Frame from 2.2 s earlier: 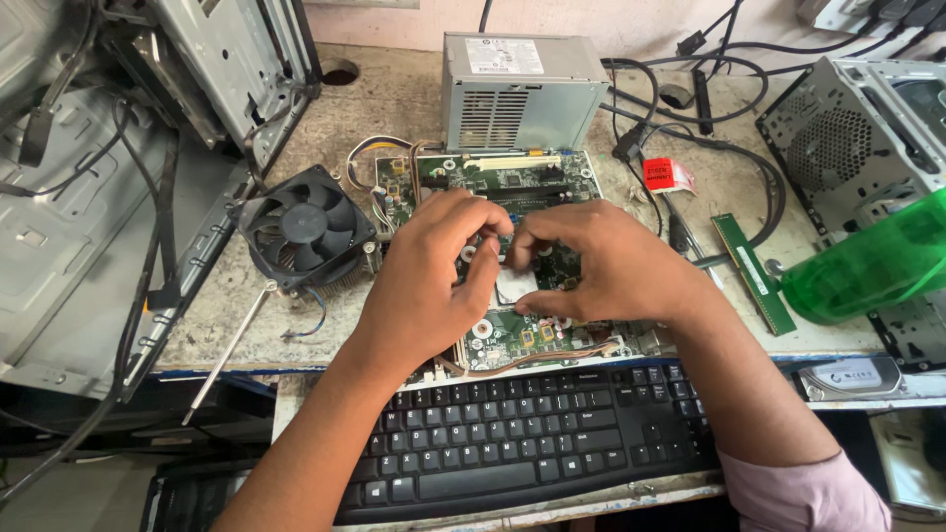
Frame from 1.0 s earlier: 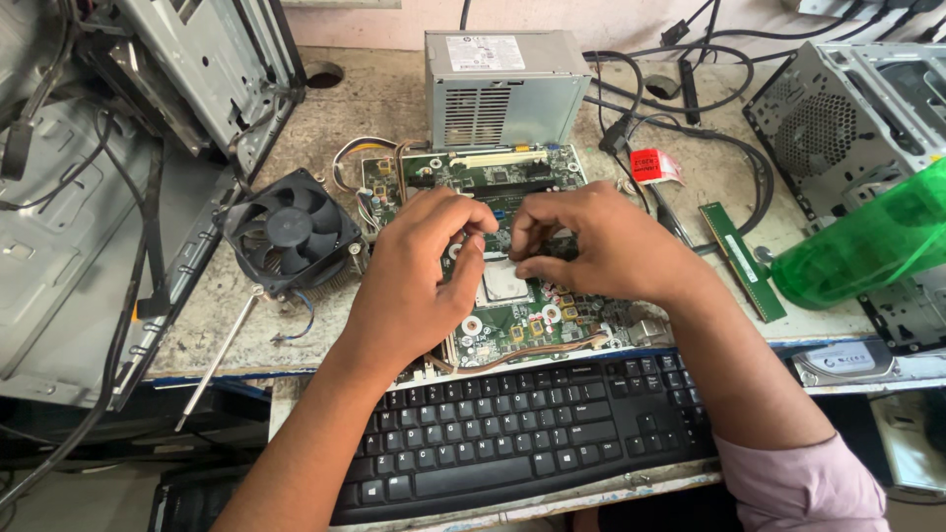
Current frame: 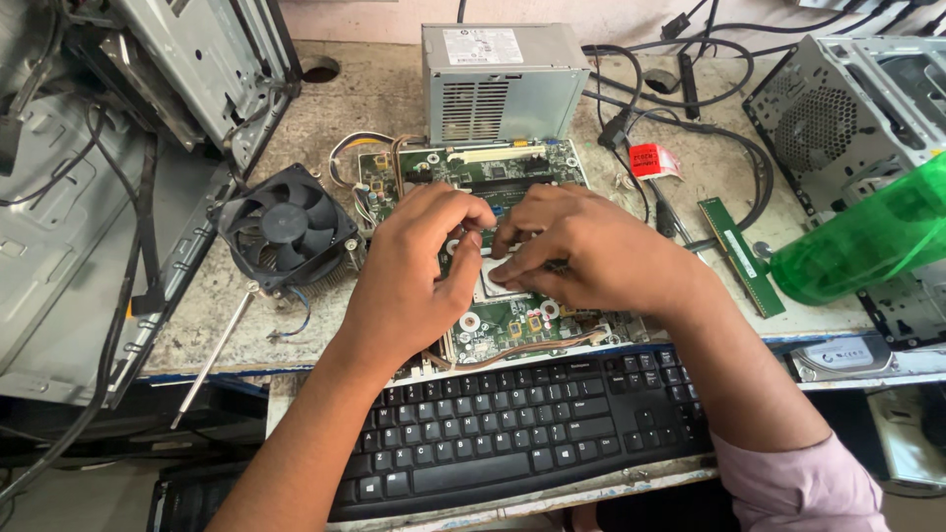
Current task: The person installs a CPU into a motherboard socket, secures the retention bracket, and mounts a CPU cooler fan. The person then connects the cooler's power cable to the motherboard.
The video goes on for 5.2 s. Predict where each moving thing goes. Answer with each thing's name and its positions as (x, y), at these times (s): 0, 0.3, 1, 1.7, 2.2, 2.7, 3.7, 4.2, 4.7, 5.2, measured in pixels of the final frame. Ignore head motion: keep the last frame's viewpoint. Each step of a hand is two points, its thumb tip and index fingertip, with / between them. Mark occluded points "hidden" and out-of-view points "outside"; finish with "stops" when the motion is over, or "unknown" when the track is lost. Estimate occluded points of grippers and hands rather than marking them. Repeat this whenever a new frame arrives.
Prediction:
left hand: (472, 242)/(482, 224) (471, 242)/(481, 223) (472, 243)/(482, 223) (468, 241)/(482, 225) (469, 242)/(481, 224) (466, 227)/(481, 197) (448, 229)/(477, 191) (449, 232)/(480, 196) (450, 231)/(482, 205) (453, 232)/(480, 211)
right hand: (518, 292)/(501, 282) (519, 294)/(503, 284) (529, 301)/(504, 285) (538, 286)/(507, 277) (548, 277)/(487, 279) (522, 249)/(490, 234) (552, 244)/(501, 234) (553, 245)/(519, 237) (556, 253)/(530, 247) (554, 258)/(530, 256)

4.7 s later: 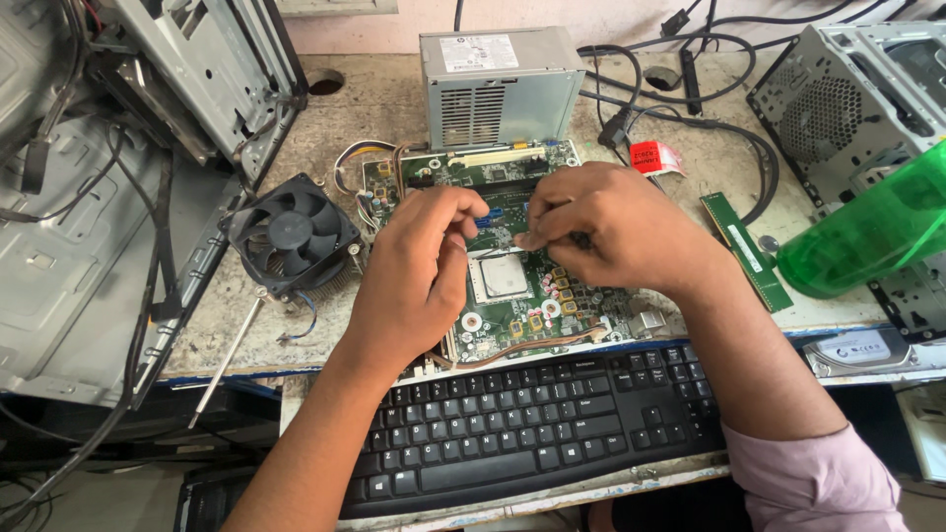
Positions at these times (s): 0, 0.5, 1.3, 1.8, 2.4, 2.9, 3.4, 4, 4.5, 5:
left hand: (451, 234)/(481, 208) (454, 236)/(479, 214) (455, 242)/(480, 219) (457, 250)/(483, 233) stops
right hand: (557, 253)/(530, 248) (556, 258)/(531, 257) (536, 259)/(525, 245) (525, 284)/(514, 262) (515, 301)/(506, 260) (514, 299)/(507, 262) (513, 302)/(508, 263) (508, 300)/(504, 263) (518, 272)/(519, 251) (537, 257)/(534, 247)

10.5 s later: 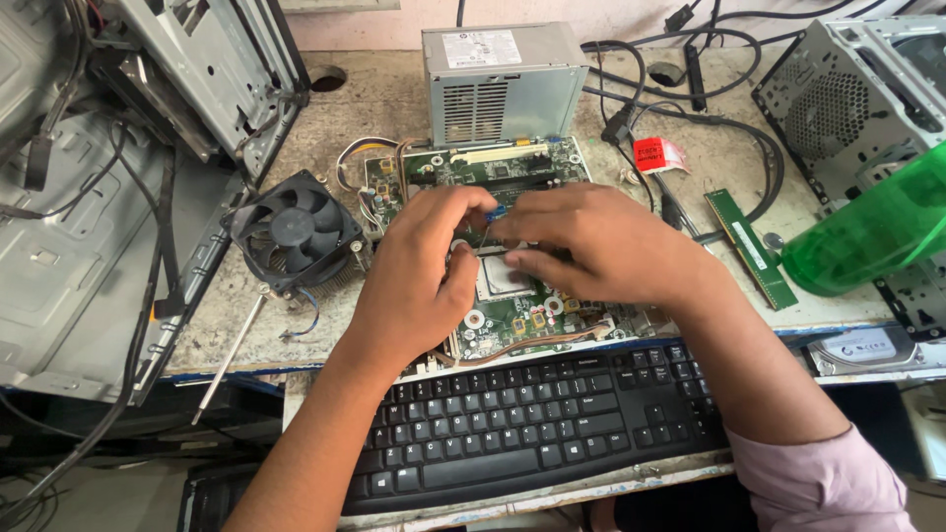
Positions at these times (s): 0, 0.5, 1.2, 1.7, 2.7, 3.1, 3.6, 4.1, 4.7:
square CPU chip: (506, 275) (505, 267) (505, 263) (504, 263) (505, 265) (505, 263) (504, 269) (503, 276) (532, 212)
left hand: (457, 247)/(485, 206) (461, 250)/(487, 219) (472, 263)/(489, 210) (465, 260)/(484, 212) (450, 253)/(466, 220) stops
right hand: (515, 266)/(500, 242) (518, 297)/(505, 248) (519, 290)/(504, 235) (516, 296)/(497, 236) (518, 296)/(502, 242) (509, 297)/(500, 244) (518, 299)/(500, 252) (522, 305)/(499, 258) (535, 244)/(524, 189)

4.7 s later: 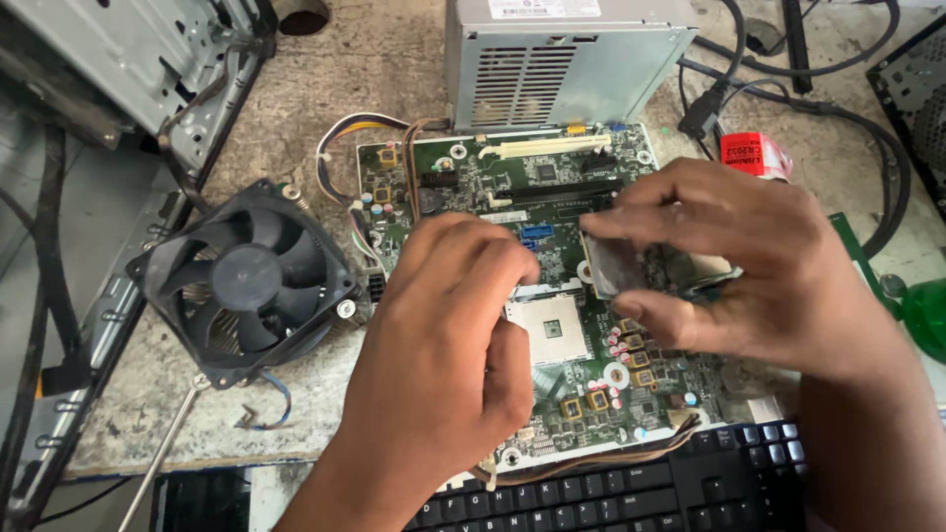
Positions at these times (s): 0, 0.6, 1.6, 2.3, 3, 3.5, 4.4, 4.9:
square CPU chip: (612, 263) (646, 207) (654, 194) (674, 173) (678, 176) (671, 180) (656, 187) (650, 189)
left hand: (496, 320)/(521, 274) (501, 319)/(541, 260) (521, 338)/(578, 272) (520, 326)/(550, 277) (517, 315)/(541, 275) (513, 312)/(530, 271) (520, 330)/(565, 283) (517, 336)/(559, 272)
right hand: (613, 312)/(600, 224) (674, 236)/(653, 162) (687, 213)/(661, 147) (688, 206)/(673, 132) (689, 213)/(679, 140) (686, 213)/(669, 144) (669, 214)/(657, 146) (669, 219)/(653, 152)

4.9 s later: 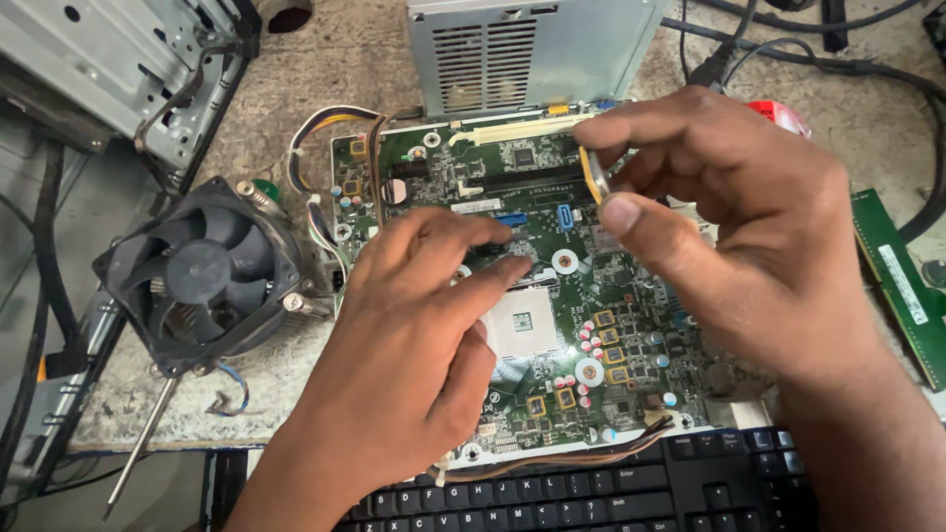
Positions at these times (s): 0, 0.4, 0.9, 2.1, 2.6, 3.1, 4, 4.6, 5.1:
square CPU chip: (594, 177) (590, 180) (590, 199) (588, 222) (611, 212) (608, 192) (656, 156) (644, 161) (571, 227)
left hand: (469, 335)/(516, 267) (465, 342)/(498, 289) (470, 349)/(501, 282) (479, 329)/(484, 260) (472, 324)/(477, 244) (468, 313)/(459, 254) (491, 317)/(504, 296) (485, 325)/(504, 278) (482, 325)/(499, 270)
right hand: (614, 211)/(598, 137) (611, 209)/(595, 143) (622, 201)/(590, 143) (630, 211)/(579, 165) (661, 193)/(589, 152) (649, 193)/(614, 148) (719, 128)/(657, 109) (706, 136)/(638, 100) (597, 226)/(560, 180)

